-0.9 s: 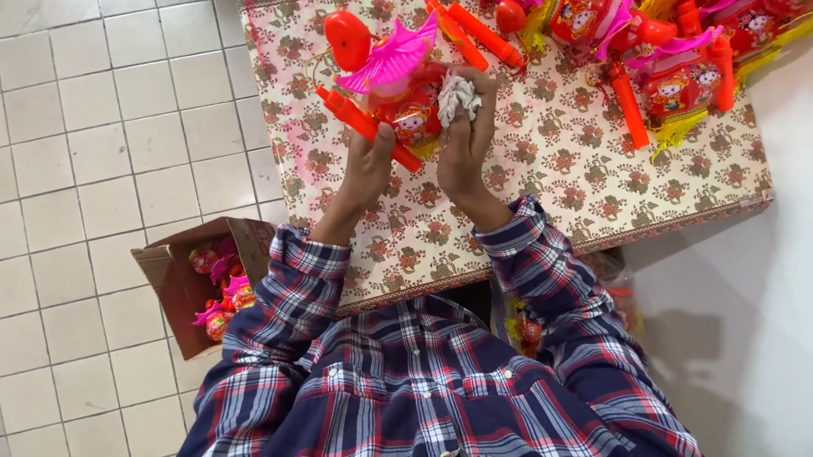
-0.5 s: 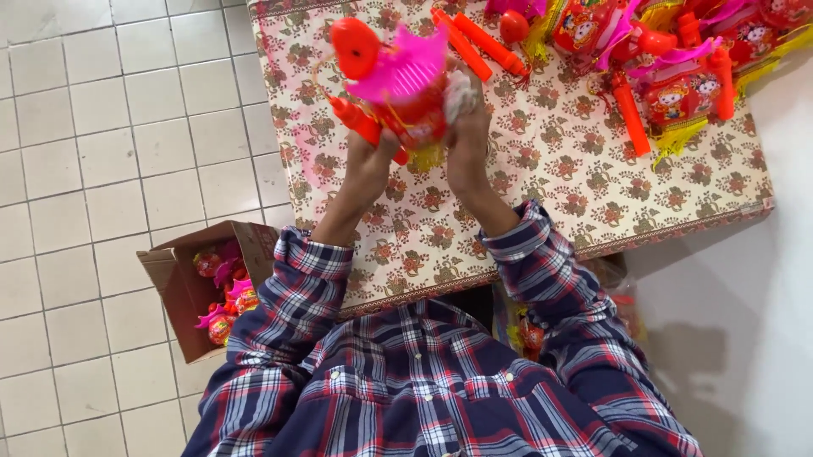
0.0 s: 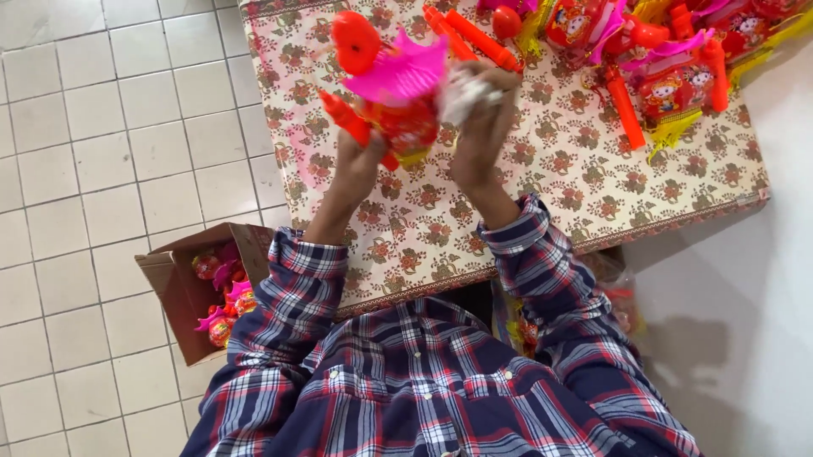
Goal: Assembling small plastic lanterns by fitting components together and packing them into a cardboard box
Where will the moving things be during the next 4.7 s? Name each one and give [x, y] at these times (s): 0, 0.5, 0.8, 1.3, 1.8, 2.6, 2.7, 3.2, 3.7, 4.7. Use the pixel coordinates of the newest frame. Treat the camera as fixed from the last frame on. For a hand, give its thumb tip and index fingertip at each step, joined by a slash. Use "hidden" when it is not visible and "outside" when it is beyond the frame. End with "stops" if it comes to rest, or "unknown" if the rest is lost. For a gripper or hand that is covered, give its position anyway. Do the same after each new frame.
red plastic lantern with pink roof and stick handle: [401, 104] [411, 102] [413, 103] [406, 96] [409, 101] [410, 111] [418, 114] [406, 117] [416, 104] [400, 104]
crumpled white cloth: [465, 96] [462, 97] [477, 88] [462, 96] [457, 98] [465, 116] [474, 115] [449, 134] [457, 118] [470, 112]
left hand: [382, 128]/[405, 117] [387, 129]/[391, 83] [392, 128]/[403, 135] [374, 125]/[391, 121] [409, 148]/[402, 128] [389, 128]/[409, 131] [396, 129]/[412, 138] [376, 117]/[406, 128] [378, 119]/[405, 118] [354, 105]/[392, 94]
right hand: [481, 92]/[479, 76] [457, 103]/[476, 69] [470, 90]/[479, 70] [462, 96]/[461, 72] [463, 108]/[453, 84] [473, 106]/[460, 77] [476, 108]/[464, 82] [443, 126]/[448, 104] [464, 115]/[466, 87] [470, 101]/[473, 77]

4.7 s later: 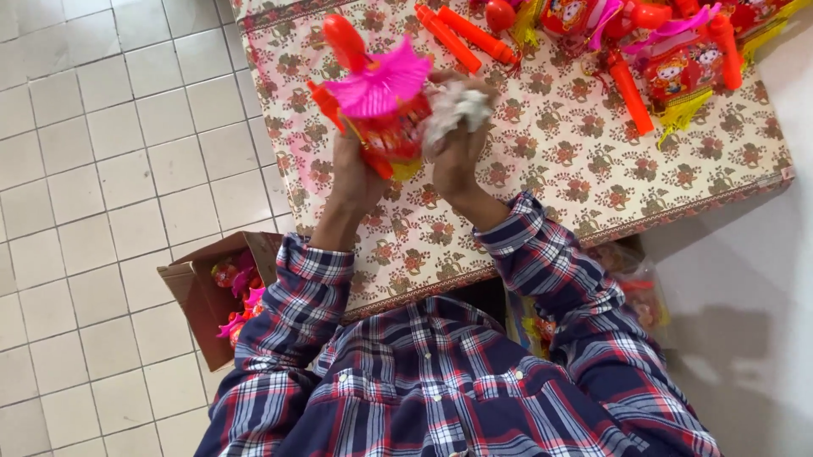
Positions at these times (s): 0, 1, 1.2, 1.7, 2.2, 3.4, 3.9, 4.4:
red plastic lantern with pink roof and stick handle: [387, 109] [397, 100] [389, 102] [414, 111] [416, 114] [372, 103] [386, 113] [377, 112]
crumpled white cloth: [457, 112] [453, 116] [437, 123] hidden hidden [488, 90] [436, 111] [417, 126]
left hand: [341, 113]/[379, 99] [386, 137]/[381, 98] [395, 142]/[405, 109] [417, 166]/[412, 126] [414, 164]/[425, 139] [326, 110]/[339, 90] [351, 119]/[359, 92] [338, 114]/[340, 104]
right hand: [457, 100]/[458, 76] [455, 108]/[451, 100] [435, 119]/[443, 108] [452, 108]/[449, 64] [453, 108]/[441, 79] [515, 68]/[483, 57] [439, 111]/[411, 83] [399, 114]/[408, 93]

